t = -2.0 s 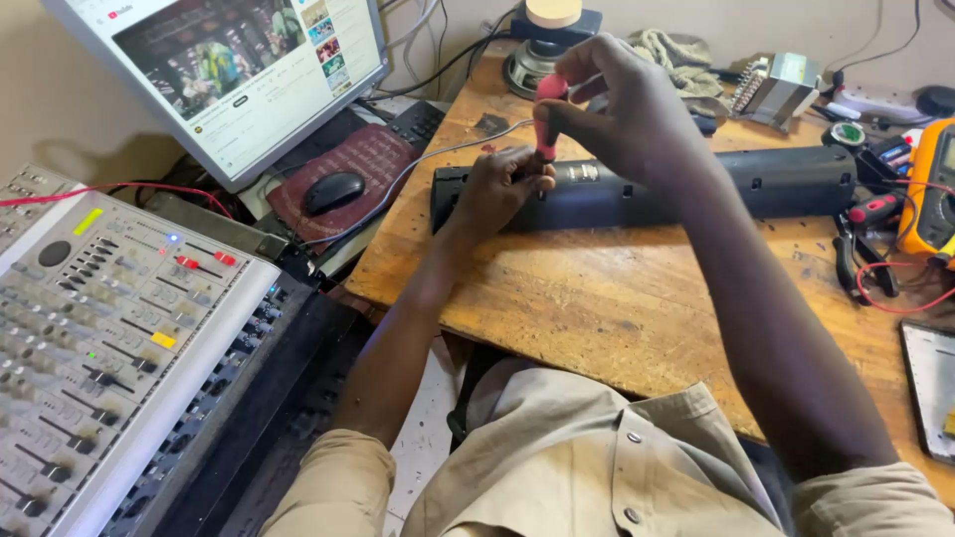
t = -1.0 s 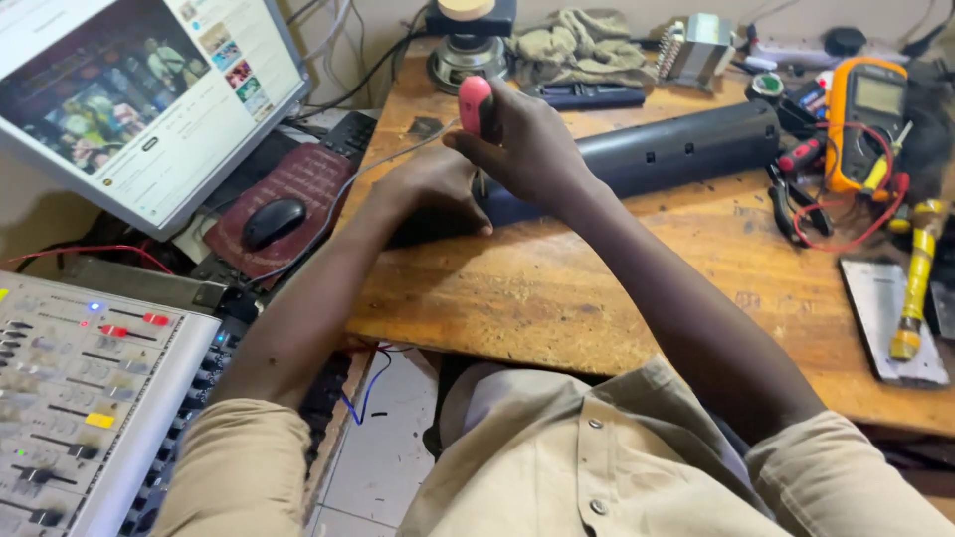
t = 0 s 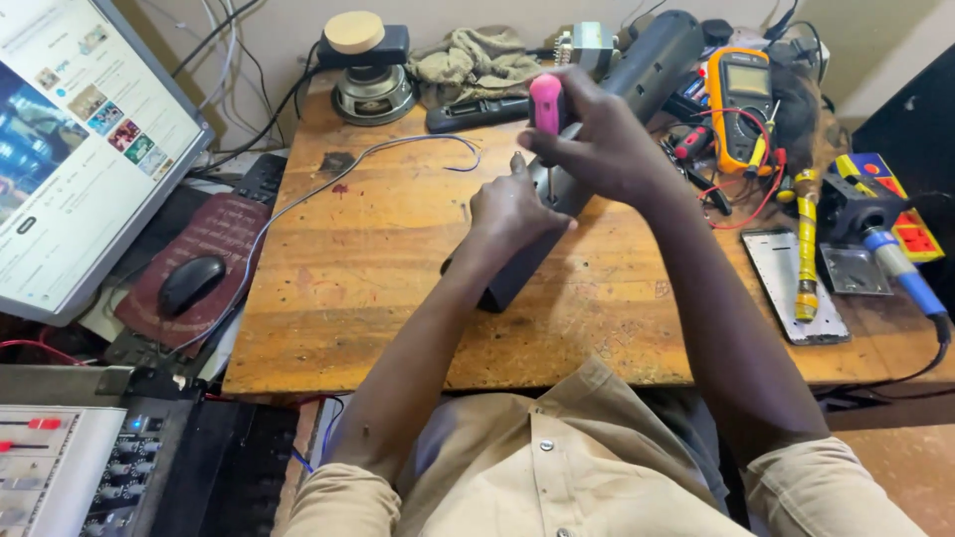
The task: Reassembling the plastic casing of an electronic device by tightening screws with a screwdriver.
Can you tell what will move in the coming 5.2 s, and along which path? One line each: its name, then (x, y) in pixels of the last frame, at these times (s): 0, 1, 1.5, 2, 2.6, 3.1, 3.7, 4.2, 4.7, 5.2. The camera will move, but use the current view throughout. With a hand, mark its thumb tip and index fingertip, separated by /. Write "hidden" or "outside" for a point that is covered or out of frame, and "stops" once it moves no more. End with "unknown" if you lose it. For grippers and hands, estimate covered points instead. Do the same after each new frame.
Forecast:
left hand: (574, 220)/(511, 153) (553, 173)/(564, 159) (565, 177)/(559, 159) (567, 179)/(551, 168) (565, 178)/(554, 151) (542, 173)/(547, 155) (565, 186)/(547, 159) (550, 178)/(549, 165) (562, 182)/(550, 160) (547, 178)/(557, 158)
right hand: (517, 143)/(530, 94) (529, 97)/(534, 87) (545, 94)/(524, 83) (513, 98)/(536, 82) (515, 117)/(567, 90) (516, 95)/(564, 76) (509, 114)/(531, 95) (522, 108)/(545, 83) (510, 113)/(575, 95) (508, 104)/(559, 82)

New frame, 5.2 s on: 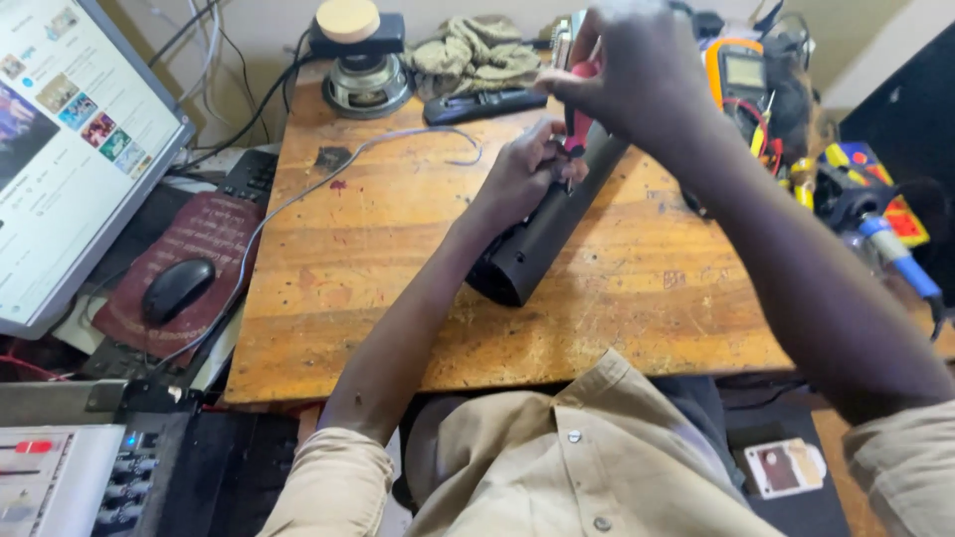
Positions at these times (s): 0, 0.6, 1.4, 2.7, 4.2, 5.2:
pink and black screwdriver: (577, 119) (576, 126) (568, 114) (520, 89) (526, 99) (539, 95)
left hand: (566, 168)/(578, 146) (568, 170)/(577, 156) (573, 170)/(575, 155) (525, 131)/(527, 116) (539, 162)/(533, 152) (544, 45)/(539, 37)
right hand: (532, 89)/(584, 66) (591, 85)/(564, 82) (550, 126)/(549, 71) (505, 81)/(518, 31) (526, 121)/(521, 110) (513, 129)/(546, 114)

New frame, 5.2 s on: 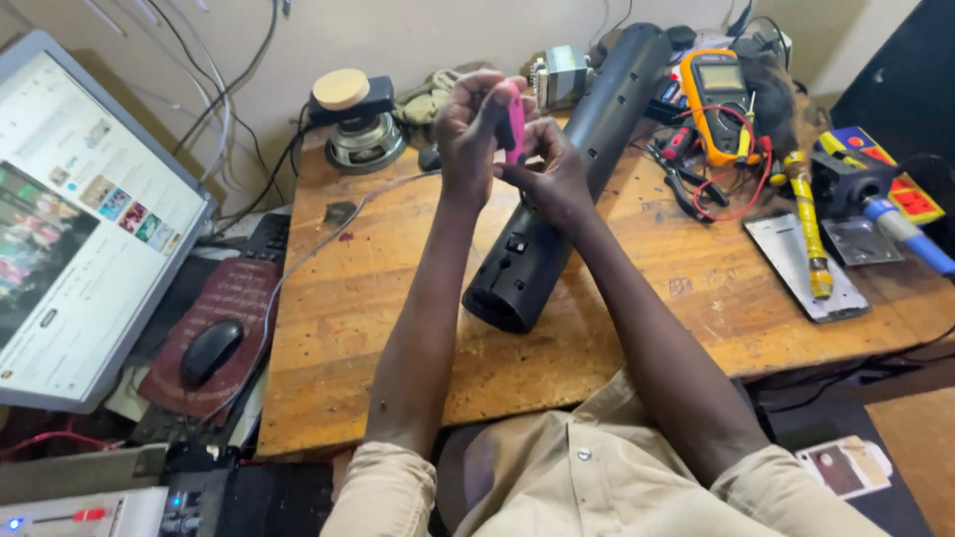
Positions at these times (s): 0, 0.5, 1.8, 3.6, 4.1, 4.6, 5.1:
long black cylindrical speaker casing: (582, 167) (574, 167) (562, 170) (557, 166) (559, 167) stops
left hand: (506, 92)/(502, 84) (504, 53)/(525, 89) (504, 61)/(508, 111) (537, 72)/(525, 105) (581, 62)/(553, 78) (503, 74)/(502, 73) (487, 72)/(511, 90)
right hand: (495, 167)/(524, 148) (498, 178)/(519, 156) (484, 180)/(515, 161) (499, 168)/(513, 147) (497, 168)/(525, 155) (494, 167)/(520, 158) (506, 169)/(504, 154)

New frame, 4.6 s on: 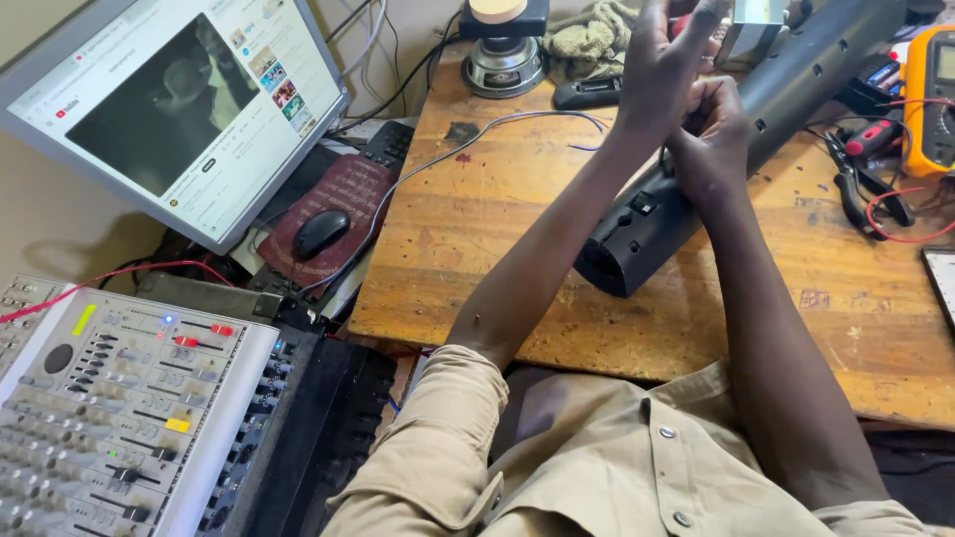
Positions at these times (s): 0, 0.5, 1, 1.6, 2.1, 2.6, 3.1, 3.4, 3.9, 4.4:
long black cylindrical speaker casing: (731, 131) (742, 128) (740, 129) (737, 126) (750, 109) (763, 96) (770, 94) (775, 78) stops
pink and black screwdriver: (682, 60) (680, 73) (686, 93) (704, 60) (692, 80) (710, 73) (715, 70) (718, 69) (725, 54) (733, 38)
left hand: (712, 1)/(703, 3) outside/(717, 21) outside/(729, 11) outside/(733, 2) (775, 10)/(782, 9) outside outside outside/(813, 4) outside outside
right hand: (655, 111)/(689, 107) (672, 115)/(673, 98) (659, 117)/(686, 114) (664, 122)/(690, 117) (679, 129)/(670, 128) (678, 126)/(666, 121) (702, 116)/(692, 85) (702, 120)/(704, 103) (700, 115)/(699, 94) (694, 106)/(696, 93)

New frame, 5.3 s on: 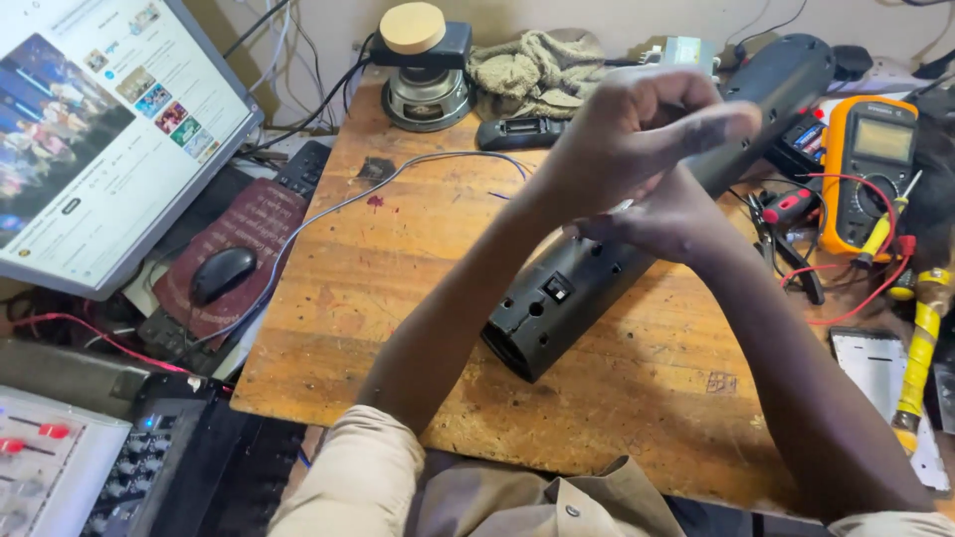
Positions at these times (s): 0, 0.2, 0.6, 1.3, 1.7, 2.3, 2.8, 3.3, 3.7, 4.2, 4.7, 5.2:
long black cylindrical speaker casing: (664, 201) (666, 202) (664, 191) (654, 189) (658, 192) (644, 197) (647, 189) (646, 189) (647, 189) (644, 187) (641, 192) (637, 202)
pink and black screwdriver: (599, 183) (597, 188) (607, 172) (590, 170) (592, 160) (579, 168) (577, 167) (575, 158) (589, 171) (580, 167) (588, 171) (575, 169)
left hand: (742, 132)/(714, 147) (723, 145)/(707, 147) (656, 111)/(631, 106) (587, 156)/(621, 128) (633, 179)/(616, 132) (594, 190)/(620, 139) (585, 172)/(594, 131) (608, 180)/(593, 132) (592, 182)/(602, 116) (609, 172)/(596, 140) (579, 160)/(617, 138) (564, 141)/(608, 129)
right hand: (578, 223)/(595, 156) (581, 224)/(589, 209) (576, 218)/(590, 197) (583, 212)/(569, 188) (564, 217)/(575, 159) (563, 213)/(579, 195) (578, 212)/(565, 184) (548, 211)/(586, 187) (580, 214)/(571, 183) (579, 210)/(579, 195) (574, 219)/(576, 186) (549, 213)/(582, 186)

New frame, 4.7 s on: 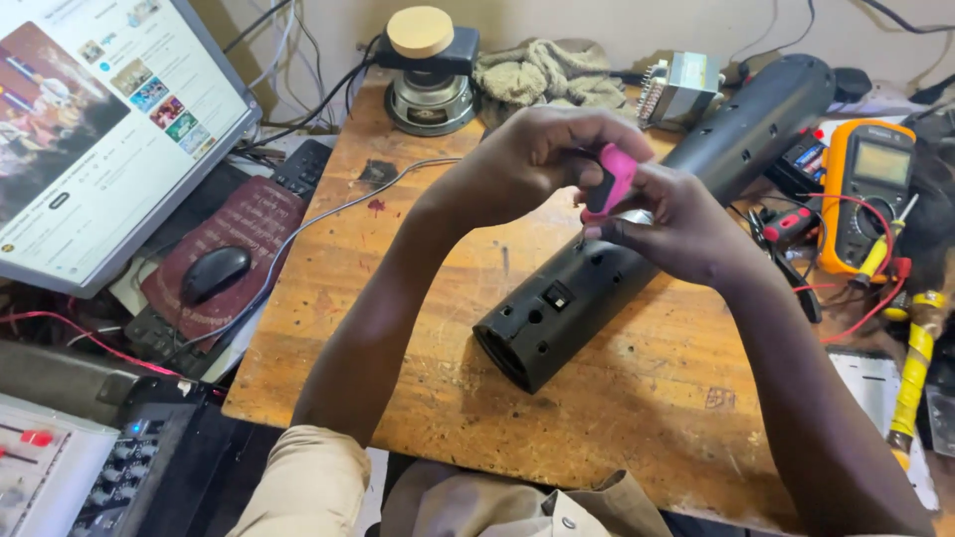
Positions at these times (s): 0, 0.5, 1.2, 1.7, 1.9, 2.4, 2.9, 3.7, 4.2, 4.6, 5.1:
long black cylindrical speaker casing: (662, 213) (658, 223) (649, 297) (659, 248) (664, 230) (670, 216) (663, 224) (664, 223) (664, 228) (658, 233) (659, 238)
pink and black screwdriver: (606, 188) (593, 186) (568, 295) (563, 311) (545, 310) (559, 271) (548, 260) (543, 277) (547, 285) (537, 288) (548, 287)
left hand: (600, 178)/(642, 158) (586, 158)/(633, 148) (566, 323)/(599, 255) (542, 435)/(552, 287) (547, 394)/(547, 287) (548, 347)/(552, 247) (542, 310)/(530, 288) (551, 311)/(535, 294) (548, 314)/(539, 306) (546, 316)/(538, 314) (543, 320)/(532, 319)
right hand: (588, 235)/(590, 201) (563, 227)/(596, 201) (539, 325)/(581, 319) (531, 350)/(553, 337) (524, 351)/(559, 337) (529, 308)/(558, 286) (507, 305)/(540, 265) (509, 317)/(503, 273) (532, 301)/(536, 275) (535, 316)/(504, 286) (535, 304)/(553, 261)

